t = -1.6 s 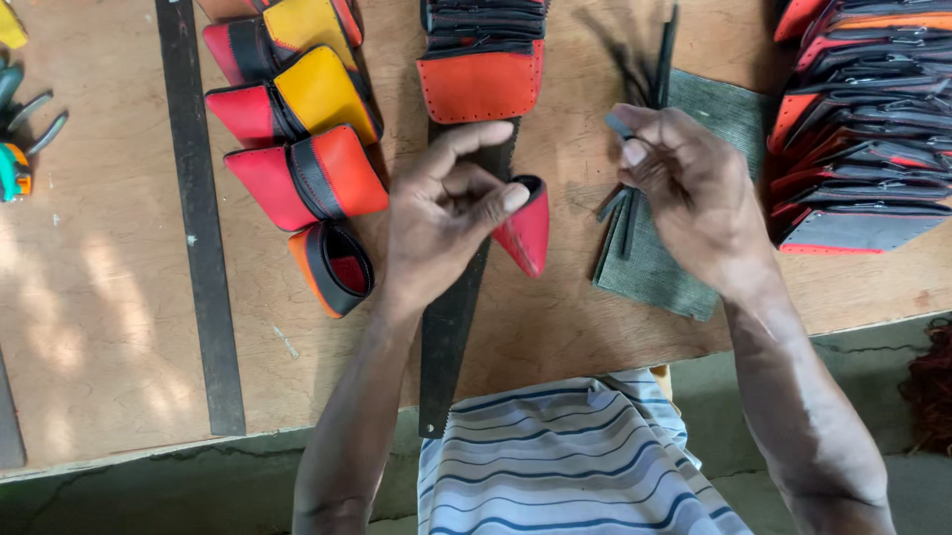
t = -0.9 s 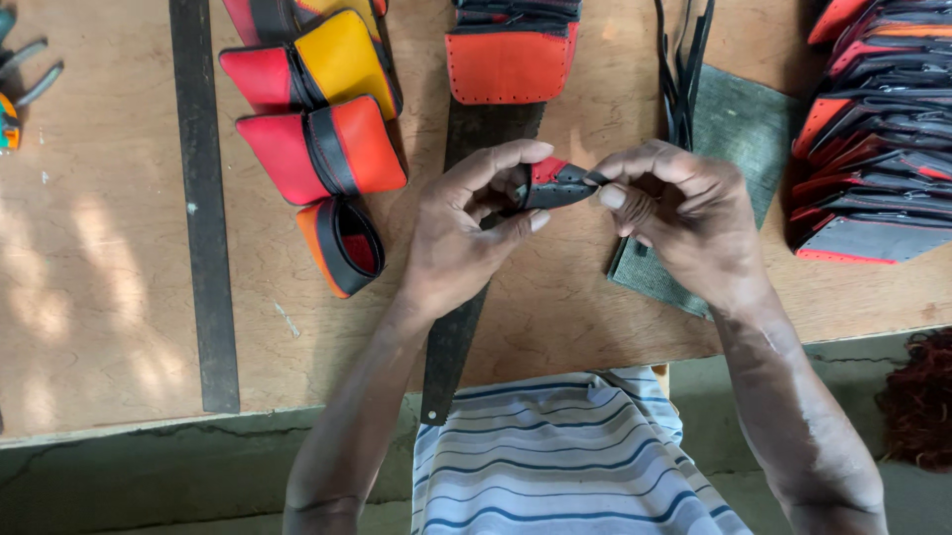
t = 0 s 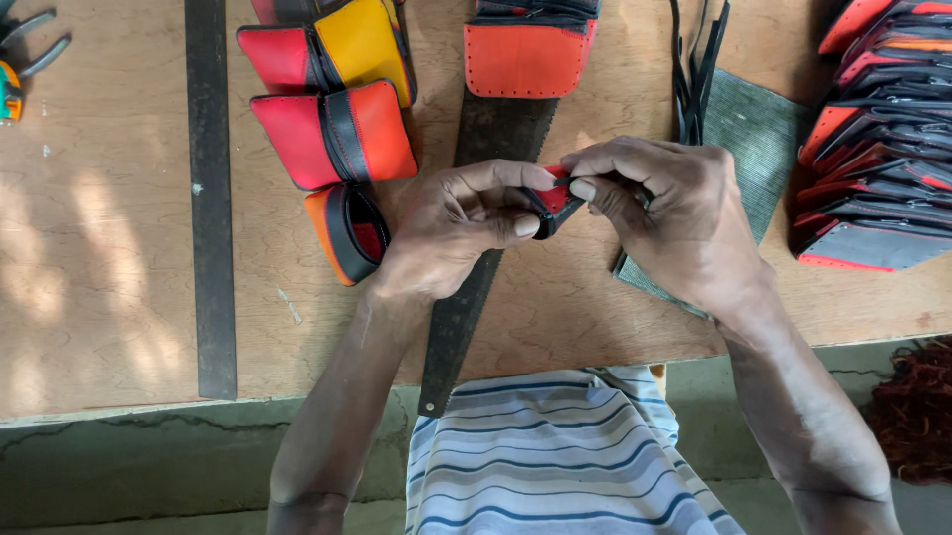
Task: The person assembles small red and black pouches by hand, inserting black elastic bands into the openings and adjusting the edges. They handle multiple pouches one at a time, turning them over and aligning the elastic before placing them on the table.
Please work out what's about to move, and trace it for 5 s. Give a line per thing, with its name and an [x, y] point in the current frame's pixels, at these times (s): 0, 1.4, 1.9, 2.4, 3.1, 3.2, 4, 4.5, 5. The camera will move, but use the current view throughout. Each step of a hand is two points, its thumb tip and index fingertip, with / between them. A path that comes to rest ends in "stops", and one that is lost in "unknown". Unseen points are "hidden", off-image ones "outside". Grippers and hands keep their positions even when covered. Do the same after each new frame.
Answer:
red and black leather pouch: [552, 201] [549, 198] [548, 196] [543, 199] [546, 199] [546, 199] [538, 204] [525, 200] [533, 188]
thin black strip: [565, 181] [558, 210] [558, 211] [579, 225] [585, 202] [585, 202] [576, 208] [563, 217] [565, 227]
left hand: [533, 228]/[547, 182] [542, 222]/[551, 164] [537, 221]/[549, 163] [551, 229]/[546, 177] [536, 220]/[533, 181] [535, 220]/[532, 181] [531, 224]/[527, 187] [530, 229]/[512, 203] [539, 227]/[512, 209]
right hand: [580, 184]/[577, 168] [567, 213]/[586, 201] [571, 213]/[583, 205] [568, 242]/[578, 221] [608, 204]/[601, 191] [605, 203]/[599, 190] [592, 201]/[584, 192] [576, 221]/[571, 207] [580, 226]/[587, 212]

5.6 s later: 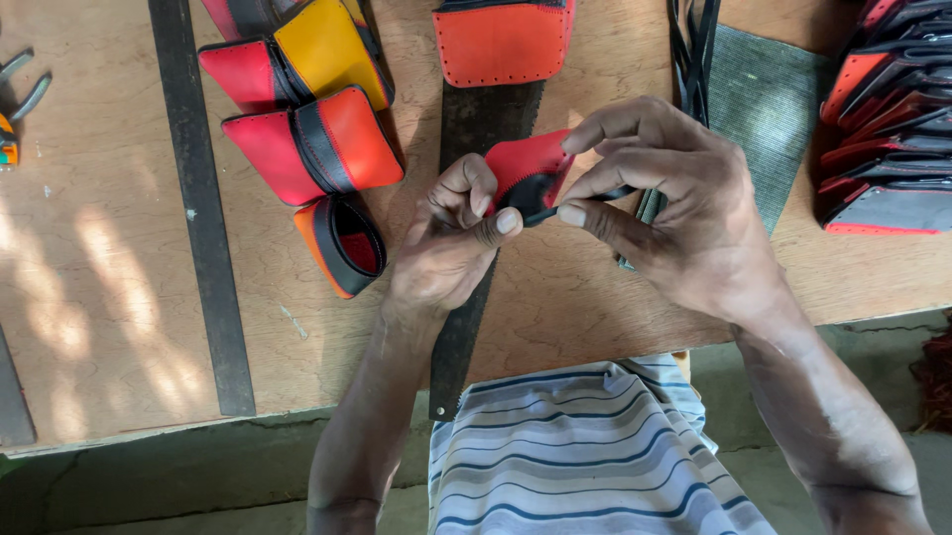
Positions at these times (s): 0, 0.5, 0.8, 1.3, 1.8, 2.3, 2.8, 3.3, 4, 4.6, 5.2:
red and black leather pouch: [527, 175] [527, 193] [523, 196] [523, 203] [525, 206] [523, 207] [523, 208] [520, 208] [500, 209] [509, 213] [511, 221]
thin black strip: [558, 211] [567, 214] [562, 213] [561, 212] [556, 218] [552, 217] [549, 218] [549, 217] [536, 213] [554, 206] [556, 212]
left hand: [514, 220]/[477, 210] [517, 251]/[488, 207] [521, 257]/[485, 213] [535, 262]/[505, 204] [527, 260]/[496, 208] [524, 260]/[496, 208] [522, 260]/[492, 210] [524, 260]/[489, 214] [531, 223]/[486, 188] [529, 228]/[484, 190] [529, 244]/[485, 199]
right hand: [568, 214]/[578, 195] [540, 236]/[549, 214] [549, 225]/[559, 206] [555, 218]/[571, 200] [576, 190]/[588, 173] [573, 190]/[585, 176] [568, 190]/[583, 175] [570, 189]/[581, 172] [546, 210]/[556, 194] [588, 186]/[597, 182] [595, 181]/[604, 174]

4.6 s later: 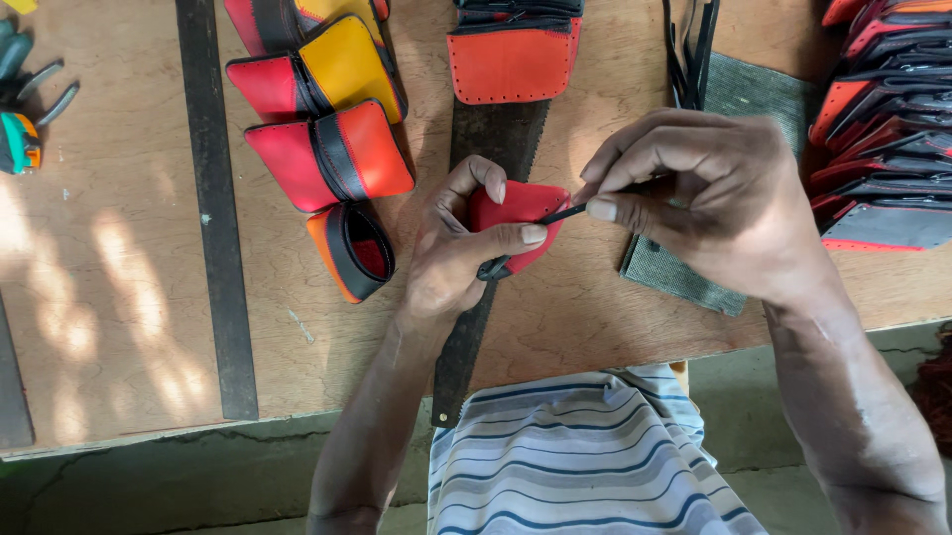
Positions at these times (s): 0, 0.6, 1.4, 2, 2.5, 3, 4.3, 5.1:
red and black leather pouch: [519, 221] [520, 229] [504, 252] [499, 266] [529, 263] [537, 261] [529, 265] [535, 274]
thin black strip: [562, 214] [564, 220] [542, 275] [531, 294] [537, 288] [554, 271] [543, 274] [544, 279]
left hand: [538, 235]/[495, 199] [538, 251]/[496, 207] [495, 312]/[461, 251] [484, 331]/[455, 266] [530, 317]/[511, 262] [560, 318]/[515, 254] [552, 327]/[509, 257] [551, 337]/[508, 264]
right hand: [594, 195]/[603, 192] [602, 191]/[609, 184] [557, 260]/[565, 245] [541, 284]/[548, 267] [550, 279]/[552, 261] [568, 242]/[575, 231] [551, 236]/[557, 226] [553, 244]/[556, 233]

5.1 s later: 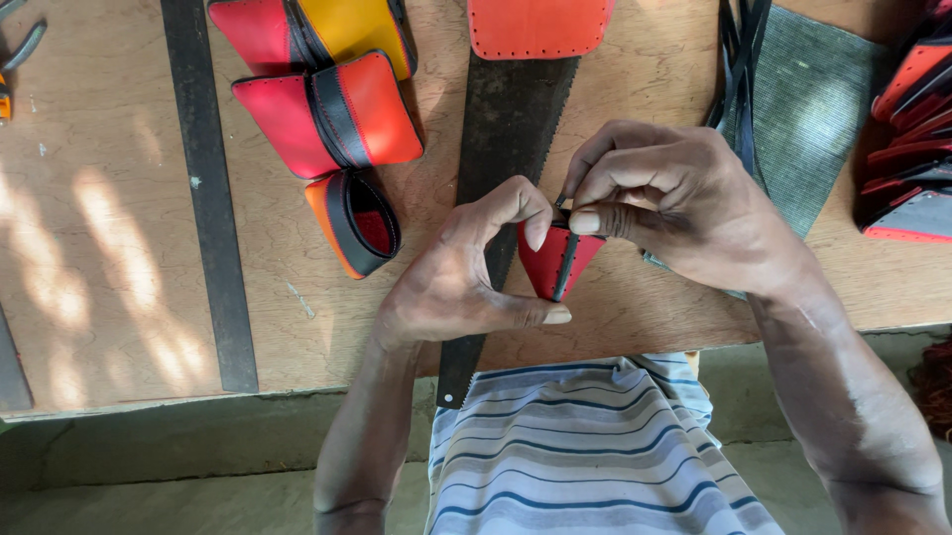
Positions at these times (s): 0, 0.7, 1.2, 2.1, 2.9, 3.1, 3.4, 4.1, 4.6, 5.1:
red and black leather pouch: [558, 257] [536, 282] [601, 159] [593, 201] [583, 216] [616, 145] [637, 134] [612, 115] [575, 142] [694, 79]
dark hand saw blade: [492, 229] [492, 229] [492, 229] [492, 229] [486, 229] [492, 229] [496, 236] [488, 241] [488, 239] [472, 239]
left hand: [571, 327]/[529, 245] [550, 251]/[527, 246] [584, 159]/[611, 118] [546, 134]/[549, 121] [535, 146]/[540, 122] [544, 139]/[542, 123] [543, 141]/[539, 118] [532, 154]/[519, 126] [515, 150]/[517, 118] [532, 154]/[527, 127]
right hand: [579, 225]/[583, 213] [572, 291]/[547, 259] [583, 240]/[586, 196] [545, 291]/[574, 208] [523, 307]/[560, 221] [584, 235]/[605, 194] [633, 179]/[623, 157] [601, 133]/[584, 111] [599, 169]/[580, 148] [669, 158]/[689, 146]

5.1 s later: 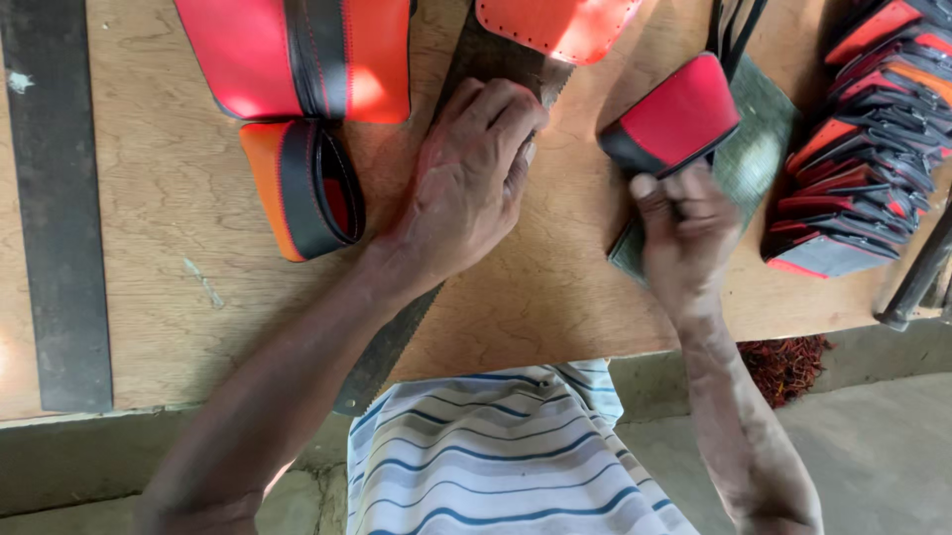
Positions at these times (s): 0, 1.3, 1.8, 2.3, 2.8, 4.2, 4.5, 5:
red and black leather pouch: [671, 117] [597, 147] [593, 150] [582, 199] [589, 198] [595, 178] [586, 185] [603, 224]
left hand: [524, 149]/[536, 120] [517, 171]/[542, 114] [559, 215]/[586, 112] [538, 236]/[567, 161] [592, 235]/[589, 149] [584, 215]/[613, 148] [583, 217]/[579, 158] [595, 248]/[588, 221]
right hand: [635, 183]/[650, 176] [624, 187]/[613, 172] [610, 171]/[595, 157] [630, 173]/[603, 146] [610, 235]/[606, 161] [605, 198]/[614, 123] [615, 194]/[624, 162] [618, 211]/[634, 204]

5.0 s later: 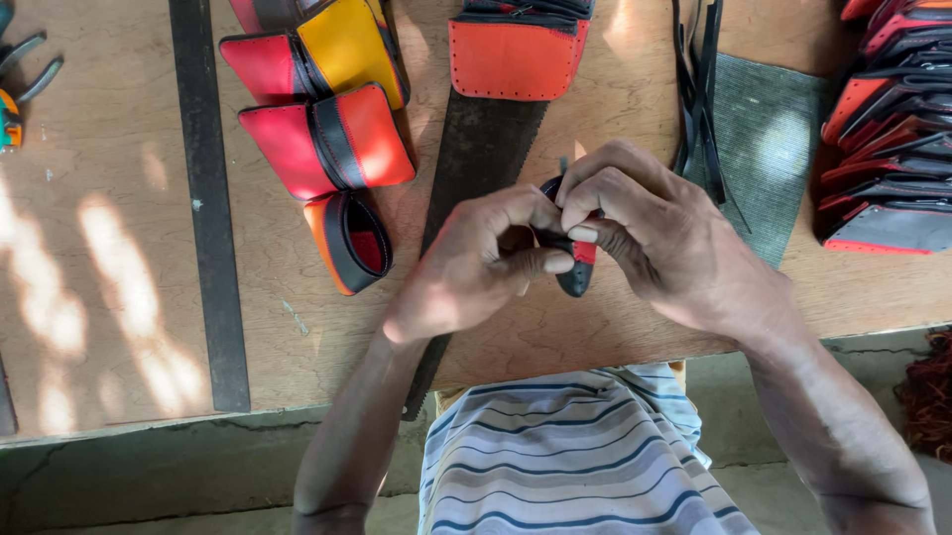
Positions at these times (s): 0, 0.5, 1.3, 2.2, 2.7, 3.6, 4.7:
red and black leather pouch: [570, 241] [577, 182] [561, 202] [560, 222] [559, 241] [580, 218] [571, 232]
left hand: [575, 263]/[568, 239] [575, 265]/[560, 242] [548, 231]/[543, 166] [564, 240]/[556, 163] [548, 227]/[550, 201] [558, 240]/[553, 174] [563, 279]/[556, 201]
right hand: [575, 227]/[578, 220] [619, 182]/[620, 112] [586, 229]/[563, 173] [577, 231]/[591, 172] [576, 225]/[584, 195] [598, 231]/[606, 172] [564, 274]/[570, 203]

